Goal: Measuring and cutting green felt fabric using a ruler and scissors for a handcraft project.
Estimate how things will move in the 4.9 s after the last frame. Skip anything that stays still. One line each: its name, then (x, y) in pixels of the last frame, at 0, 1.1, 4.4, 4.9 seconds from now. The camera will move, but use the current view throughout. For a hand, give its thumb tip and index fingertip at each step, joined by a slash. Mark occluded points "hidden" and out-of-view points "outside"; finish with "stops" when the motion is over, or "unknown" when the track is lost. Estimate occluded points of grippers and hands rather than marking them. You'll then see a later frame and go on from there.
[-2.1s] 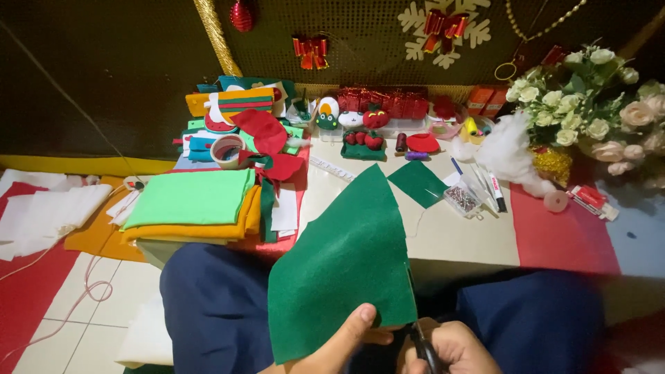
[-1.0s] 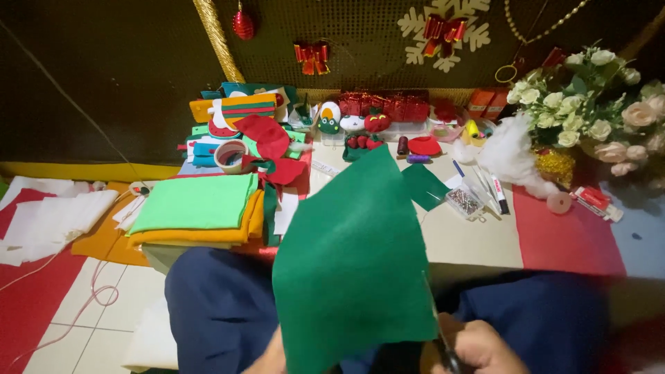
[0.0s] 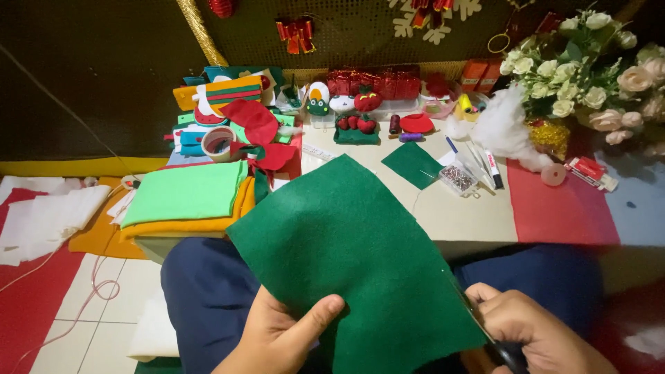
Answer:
large dark green felt sheet: (355, 265) (375, 291) hidden hidden
black-handled scissors: (492, 339) (526, 333) (527, 353) (526, 354)
left hand: (334, 303)/(324, 255) (213, 280)/(296, 239) unknown
right hand: outside/(486, 370) outside/(575, 356) (533, 360)/(539, 364) outside/(569, 363)

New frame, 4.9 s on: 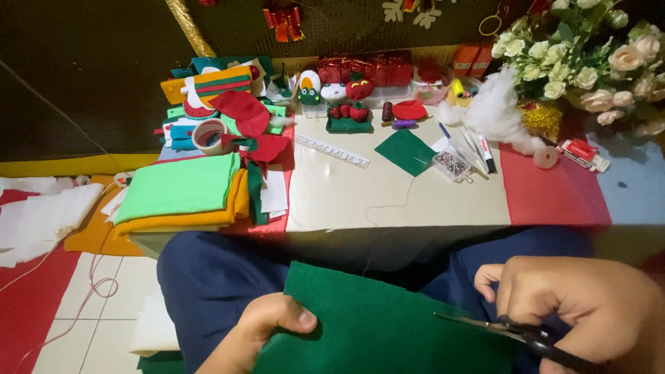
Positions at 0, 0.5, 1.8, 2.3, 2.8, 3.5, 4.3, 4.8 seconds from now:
large dark green felt sheet: hidden hidden (379, 327) (383, 354) (383, 343) (382, 366) outside (383, 365)
black-handled scissors: (516, 331) (516, 334) (501, 333) (507, 364) (502, 372) outside (481, 373) (478, 358)
right hand: (542, 368)/(559, 338) (544, 373)/(562, 343) outside/(554, 333) outside/(543, 364) outside/(549, 365) outside/(534, 370) outside/(532, 365) outside/(528, 362)

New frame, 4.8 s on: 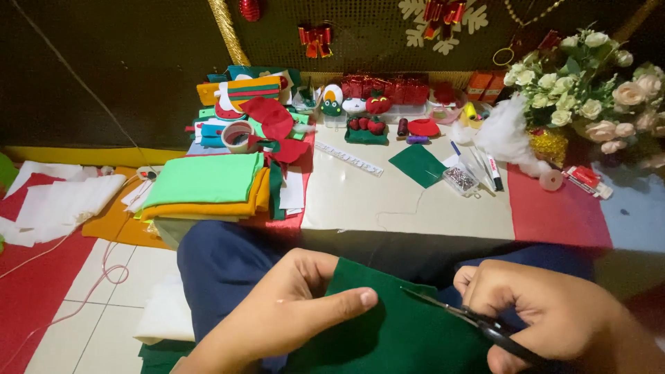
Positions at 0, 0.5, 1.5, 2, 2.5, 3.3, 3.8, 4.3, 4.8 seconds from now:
large dark green felt sheet: (395, 327) (397, 331) (388, 334) (384, 329) (385, 330) (384, 332) (381, 330) stops
black-handled scissors: (478, 321) (469, 325) (455, 322) (445, 317) (442, 317) (437, 317) (433, 315) stops
left hand: (375, 297)/(390, 305) (378, 299)/(383, 316) (378, 301)/(359, 324) (374, 298)/(371, 317) (378, 300)/(374, 319) (375, 295)/(384, 318) (378, 296)/(382, 319) (382, 296)/(371, 322) (377, 301)/(378, 309)
right hand: (493, 356)/(521, 333) (474, 361)/(512, 329) (447, 363)/(495, 332) (449, 345)/(488, 339) (452, 345)/(485, 332) (439, 345)/(479, 339) (432, 347)/(470, 335) (430, 341)/(466, 331) (433, 342)/(465, 333)

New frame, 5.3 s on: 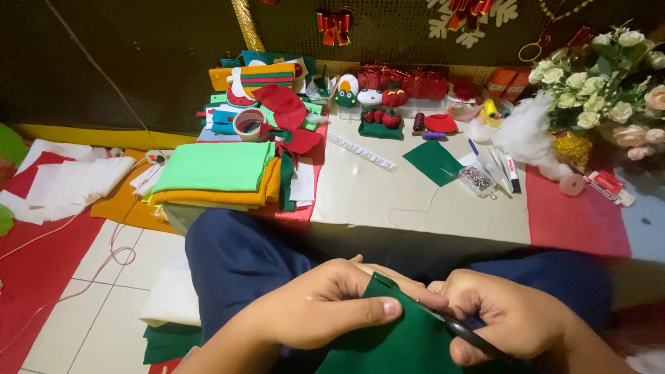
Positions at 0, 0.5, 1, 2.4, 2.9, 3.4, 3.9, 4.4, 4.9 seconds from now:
large dark green felt sheet: (395, 339) (397, 334) (400, 337) (399, 340) (394, 334) (393, 305) (390, 285) (379, 203) (374, 202)
black-handled scissors: (449, 323) (458, 323) (461, 322) (449, 323) (449, 312) (441, 266) (436, 244) (446, 193) (426, 185)
thin green felt strip: hidden hidden hidden hidden hidden hidden hidden (336, 140) (286, 110)
left hand: (398, 307)/(433, 306) (382, 273)/(373, 301) (383, 281)/(377, 306) (387, 287)/(381, 310) (390, 276)/(383, 293) (388, 241)/(384, 251) (379, 218)/(378, 227) (328, 141)/(331, 142) (279, 129)/(270, 114)
right hand: (459, 349)/(466, 330) (471, 351)/(493, 347) (477, 352)/(483, 354) (463, 356)/(488, 352) (455, 337)/(485, 337) (446, 276)/(466, 293) (445, 247)/(447, 266) (420, 203)/(439, 193) (403, 192)/(425, 178)

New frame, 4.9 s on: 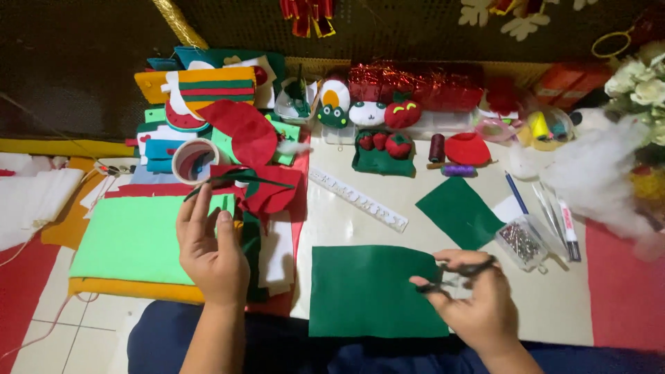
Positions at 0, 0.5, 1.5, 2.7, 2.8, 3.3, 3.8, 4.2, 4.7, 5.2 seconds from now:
large dark green felt sheet: (376, 291) (376, 291) (376, 291) (373, 269) (369, 272) (361, 273) (348, 286) (339, 299) (327, 273) (380, 301)
black-handled scissors: (452, 278) (463, 291) (488, 298) (525, 304) (520, 306) (431, 294) (459, 288) (428, 287) (498, 279) (487, 285)
thin green felt strip: (231, 179) (236, 41) hidden hidden hidden hidden hidden hidden hidden hidden
left hand: (222, 214)/(205, 190) (234, 64)/(238, 37) (297, 131)/(286, 117) (381, 266)/(383, 219) (391, 287)/(398, 241) (321, 253)/(319, 225) (330, 265)/(323, 247) (317, 257)/(344, 229) (289, 234)/(316, 200) (293, 276)/(360, 238)
right hand: (417, 285)/(450, 265) (423, 291)/(457, 267) (474, 303)/(469, 279) (517, 329)/(516, 319) (518, 327)/(519, 317) (436, 317)/(443, 286) (426, 305)/(449, 261) (401, 307)/(417, 264) (473, 282)/(494, 272) (444, 304)/(467, 298)

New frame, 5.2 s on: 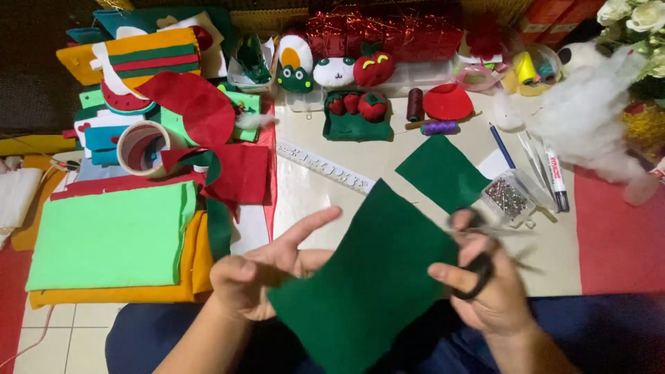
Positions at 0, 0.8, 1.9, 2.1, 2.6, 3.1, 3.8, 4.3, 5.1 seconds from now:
large dark green felt sheet: (366, 278) (387, 262) (351, 245) (361, 249) (375, 243) (372, 250) (381, 238) (380, 237) (386, 237)
black-handled scissors: (478, 249) (496, 266) (441, 261) (447, 249) (454, 266) (473, 235) (493, 221) (488, 217) (508, 217)
left hand: (259, 272)/(337, 215) (350, 284)/(360, 247) (291, 212)/(329, 209) (330, 270)/(337, 215) (319, 274)/(323, 199) (321, 229)/(305, 199) (311, 220)/(318, 190) (312, 220)/(319, 189) (317, 246)/(314, 187)
right hand: (434, 274)/(457, 265) (447, 284)/(484, 247) (409, 280)/(422, 241) (411, 269)/(435, 237) (430, 301)/(445, 260) (440, 256)/(470, 222) (455, 222)/(489, 204) (453, 217)/(485, 205) (473, 210)/(486, 202)

